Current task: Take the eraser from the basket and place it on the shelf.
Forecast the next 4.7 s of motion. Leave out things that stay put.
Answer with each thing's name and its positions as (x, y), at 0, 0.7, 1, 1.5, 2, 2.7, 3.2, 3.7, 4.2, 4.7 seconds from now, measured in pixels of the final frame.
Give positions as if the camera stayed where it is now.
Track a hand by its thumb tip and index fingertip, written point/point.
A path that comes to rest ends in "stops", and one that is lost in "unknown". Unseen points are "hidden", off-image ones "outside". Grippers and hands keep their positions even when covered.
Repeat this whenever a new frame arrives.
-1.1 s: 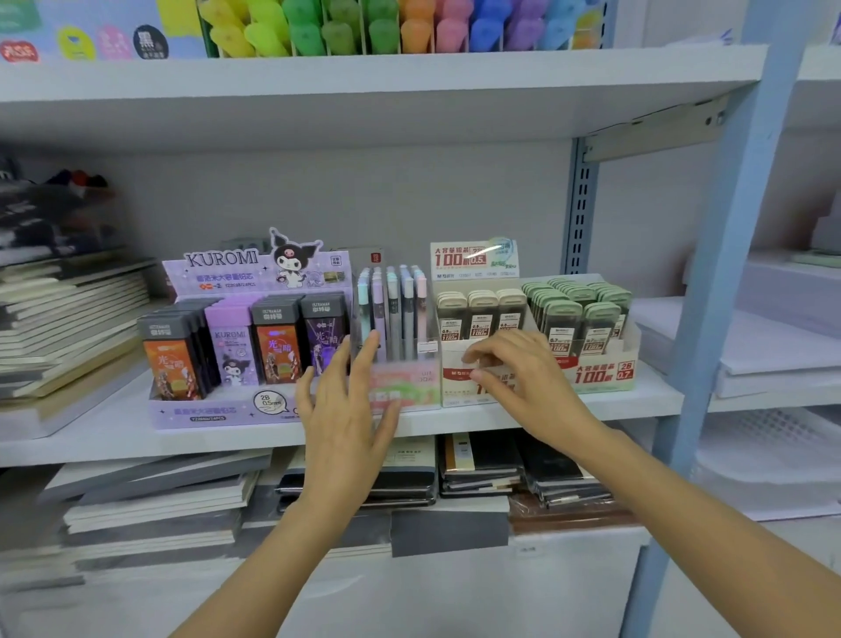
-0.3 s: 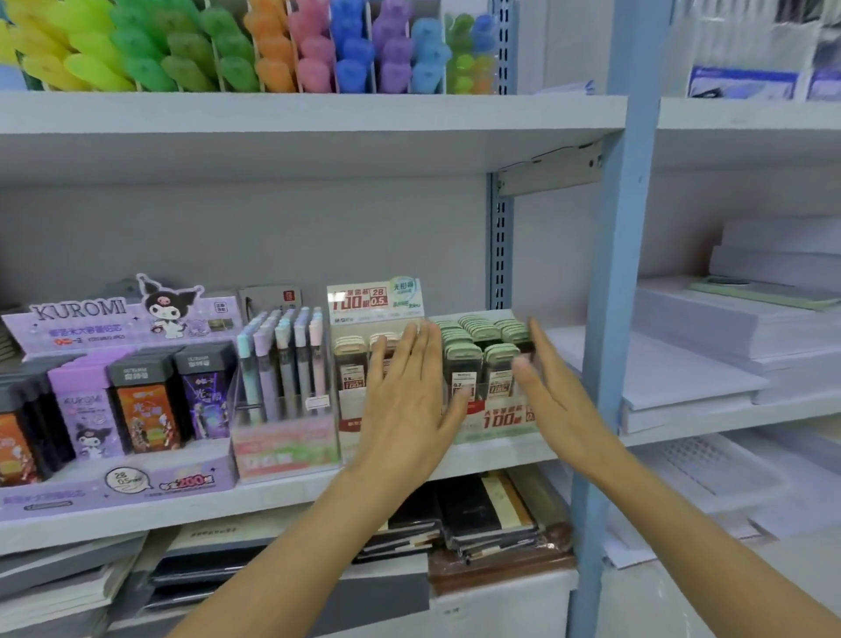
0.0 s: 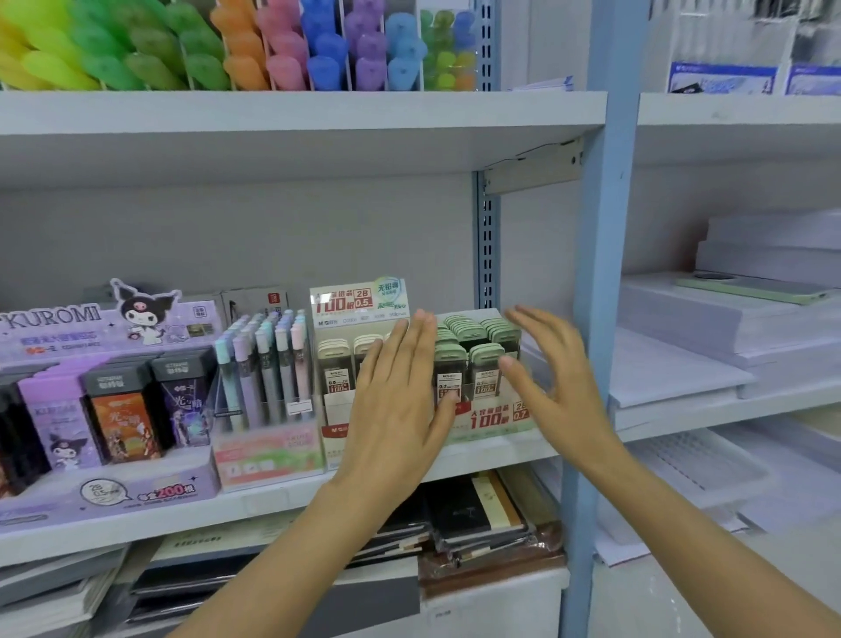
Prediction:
green-capped pencil lead case: (486, 372) (494, 337) (498, 327) (486, 339) (481, 370) stops
left hand: (455, 384)/(429, 311) (446, 383)/(447, 319) (444, 387)/(445, 318) (448, 387)/(440, 314) (448, 395)/(435, 320) (431, 373)/(380, 308) (367, 381)/(339, 321) (249, 395)/(203, 335) (104, 424)/(77, 358) (224, 420)/(194, 347)
right hand: (502, 350)/(505, 306) (502, 301)/(487, 291) (516, 291)/(502, 281) (496, 301)/(484, 297) (483, 349)/(474, 331) (517, 303)/(516, 277) (474, 291)/(468, 264) (339, 354)/(358, 324) (211, 361)/(219, 318) (367, 316)/(367, 274)

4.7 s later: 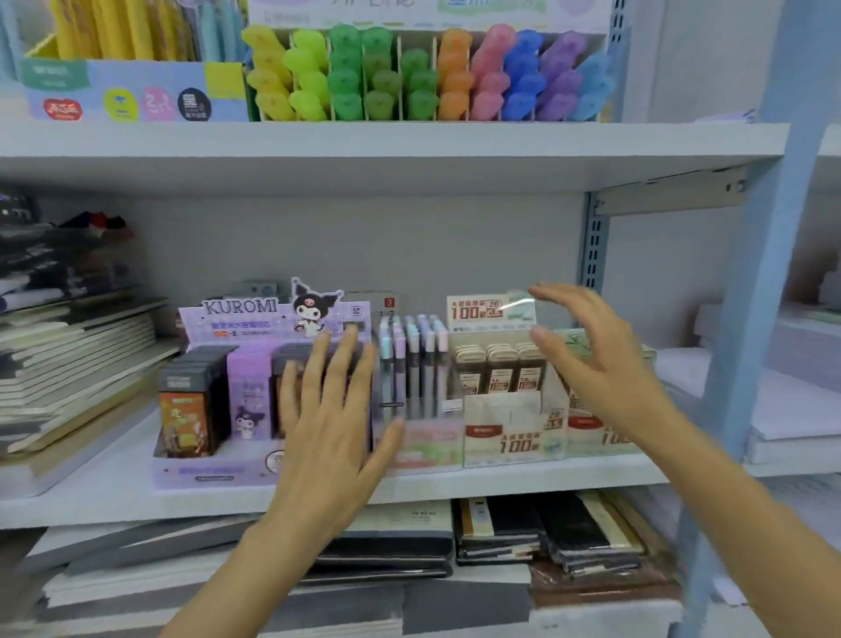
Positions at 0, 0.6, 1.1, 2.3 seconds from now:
green-capped pencil lead case: (629, 390) (629, 390) (664, 275) (610, 325)
left hand: (400, 410)/(369, 342) (597, 397)/(581, 331) (604, 395)/(594, 325) (602, 395)/(588, 321)
right hand: (535, 327)/(529, 287) (620, 386)/(617, 363) (695, 250)/(685, 241) (607, 303)/(590, 292)

